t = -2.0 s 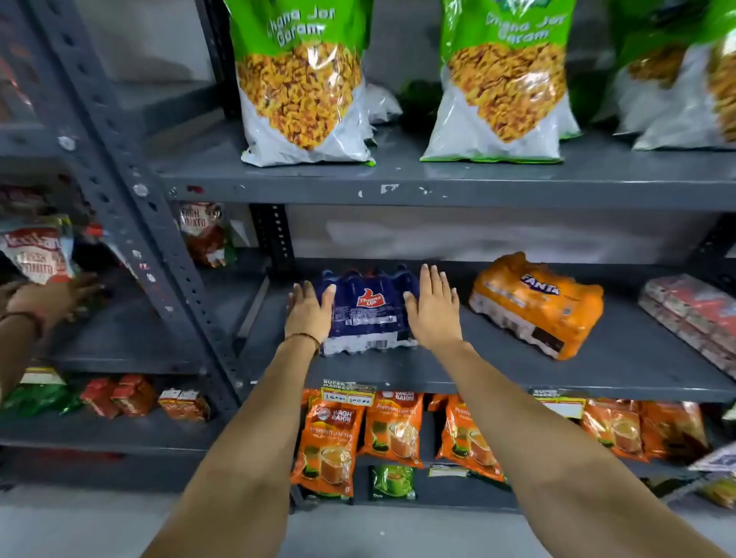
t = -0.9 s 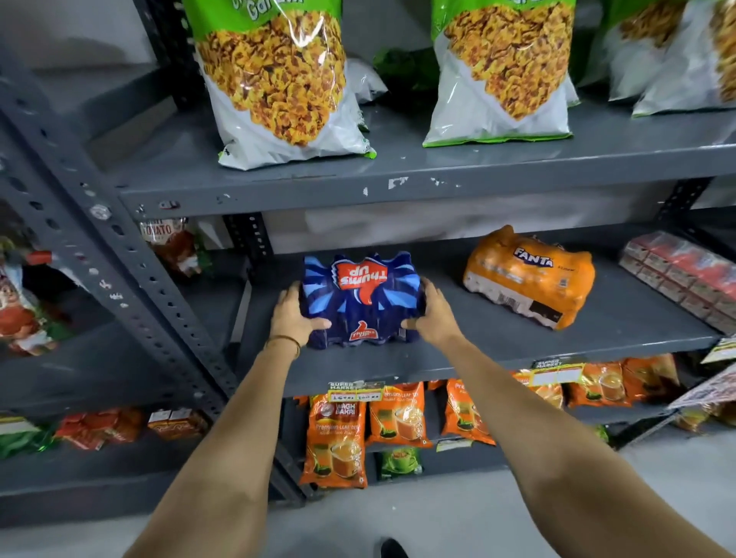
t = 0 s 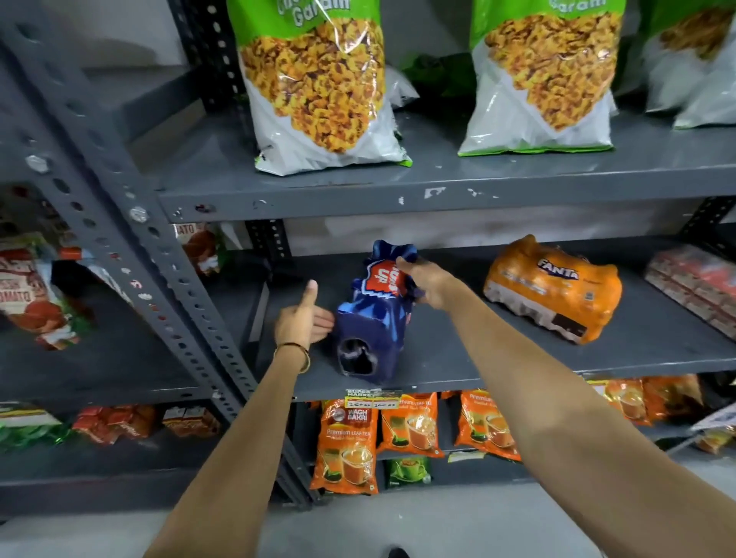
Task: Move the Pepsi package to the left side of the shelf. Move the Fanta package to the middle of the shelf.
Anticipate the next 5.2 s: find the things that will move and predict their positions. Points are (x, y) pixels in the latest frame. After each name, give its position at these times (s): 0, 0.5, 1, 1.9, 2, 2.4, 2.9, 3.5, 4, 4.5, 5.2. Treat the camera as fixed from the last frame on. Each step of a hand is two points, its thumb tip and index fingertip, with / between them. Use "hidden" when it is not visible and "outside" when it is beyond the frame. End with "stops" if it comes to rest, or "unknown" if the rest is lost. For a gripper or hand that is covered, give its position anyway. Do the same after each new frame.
blue Thums Up bottle pack: (376, 313) (366, 313) (365, 314) (355, 330) stops
orange Fanta bottle pack: (553, 289) (553, 289) (553, 289) (553, 289) (553, 289) (553, 289) (541, 286) (532, 288) (547, 281) (554, 287) (557, 295)
left hand: (315, 281)/(335, 317) (313, 272)/(317, 294) (326, 266)/(313, 276) (306, 306)/(295, 309) (305, 310)/(294, 314) (310, 300)/(279, 274) (508, 248)/(468, 238) (547, 240)/(517, 250) (537, 303)/(505, 280) (525, 227)/(513, 241) (518, 261)/(518, 289)
right hand: (393, 259)/(396, 266) (351, 257)/(344, 256) (383, 322)/(393, 293) (387, 312)/(390, 274) (386, 314)/(389, 277) (404, 277)/(427, 260) (592, 265)/(603, 280) (587, 273)/(603, 282) (612, 297)/(637, 267) (620, 272)/(620, 295) (566, 261)/(560, 262)

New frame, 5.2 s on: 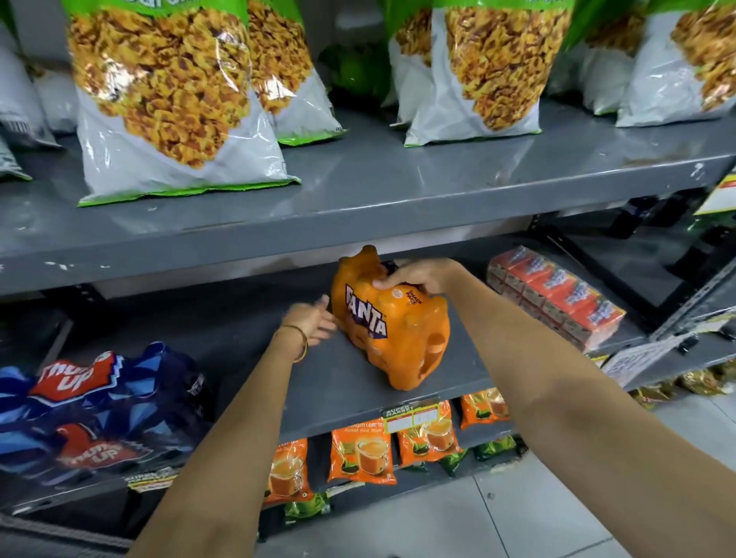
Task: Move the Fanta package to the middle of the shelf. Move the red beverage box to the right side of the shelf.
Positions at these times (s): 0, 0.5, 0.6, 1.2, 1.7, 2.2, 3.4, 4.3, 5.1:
orange Fanta bottle pack: (389, 319) (389, 322) (391, 323) (382, 352) (375, 349) stops
red beverage carton pack: (554, 298) (554, 298) (554, 298) (554, 298) (554, 298) (541, 298) (533, 288) (549, 305) (554, 307)
left hand: (331, 291)/(341, 320) (358, 259)/(345, 267) (351, 269)/(338, 277) (321, 313)/(307, 300) (432, 272)/(403, 249) (538, 269)/(505, 264) (483, 263)/(473, 281) (591, 328)/(594, 338) (528, 282)/(517, 290)
right hand: (368, 290)/(380, 285) (407, 324)/(433, 282) (421, 323)/(442, 276) (425, 334)/(412, 293) (524, 280)/(530, 280) (613, 295)/(603, 310) (635, 261)/(624, 279) (539, 269)/(537, 254) (620, 278)/(615, 293)

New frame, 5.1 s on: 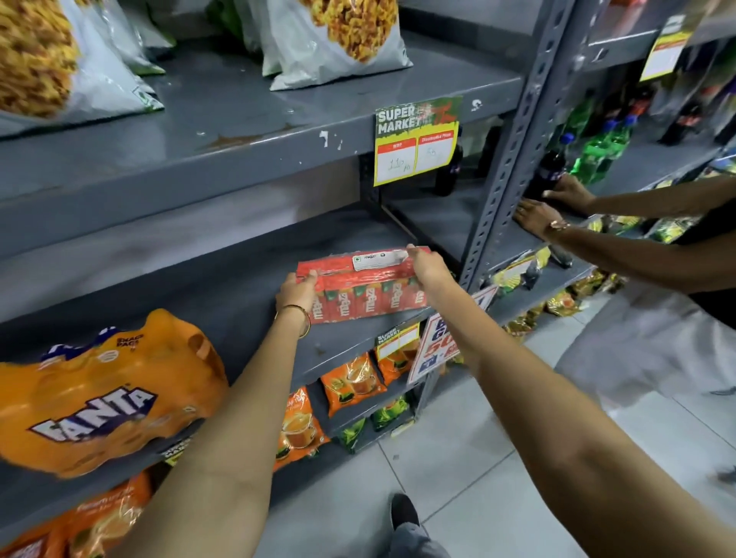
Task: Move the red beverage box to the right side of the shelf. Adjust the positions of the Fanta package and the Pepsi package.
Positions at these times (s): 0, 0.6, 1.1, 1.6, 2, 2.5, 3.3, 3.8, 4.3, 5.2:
orange Fanta bottle pack: (109, 395) (109, 395) (109, 395) (109, 395) (109, 395) (109, 395) (142, 385) (153, 381) stops
red beverage carton pack: (363, 285) (365, 288) (372, 293) (375, 292) (378, 290) (400, 278) stops
left hand: (315, 269)/(313, 278) (326, 289)/(328, 307) (338, 296)/(336, 309) (339, 292)/(337, 305) (345, 292)/(331, 306) (58, 353)/outside (1, 389)/(38, 382) (22, 386)/(52, 379) (27, 387)/(58, 381) outside
right hand: (404, 247)/(413, 260) (414, 262)/(415, 256) (425, 265)/(426, 260) (427, 262)/(426, 257) (429, 260)/(439, 245) (216, 325)/(241, 300) (168, 329)/(204, 333) (179, 325)/(216, 328) (185, 326)/(218, 328) (8, 389)/(81, 336)

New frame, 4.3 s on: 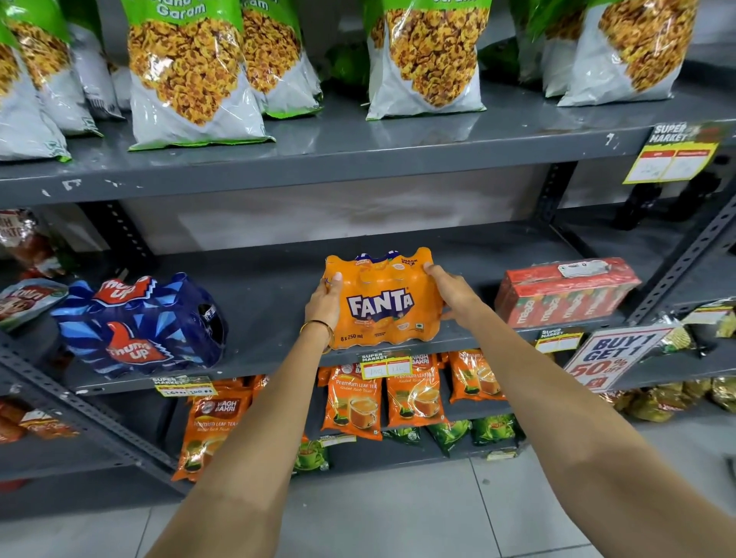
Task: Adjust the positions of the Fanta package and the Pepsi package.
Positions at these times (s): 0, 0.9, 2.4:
blue Thums Up bottle pack: (138, 327) (138, 327) (233, 311)
left hand: (337, 269)/(334, 277) (281, 277)/(261, 259) (82, 309)/(91, 306)
right hand: (427, 261)/(433, 275) (343, 262)/(375, 246) (189, 295)/(204, 283)

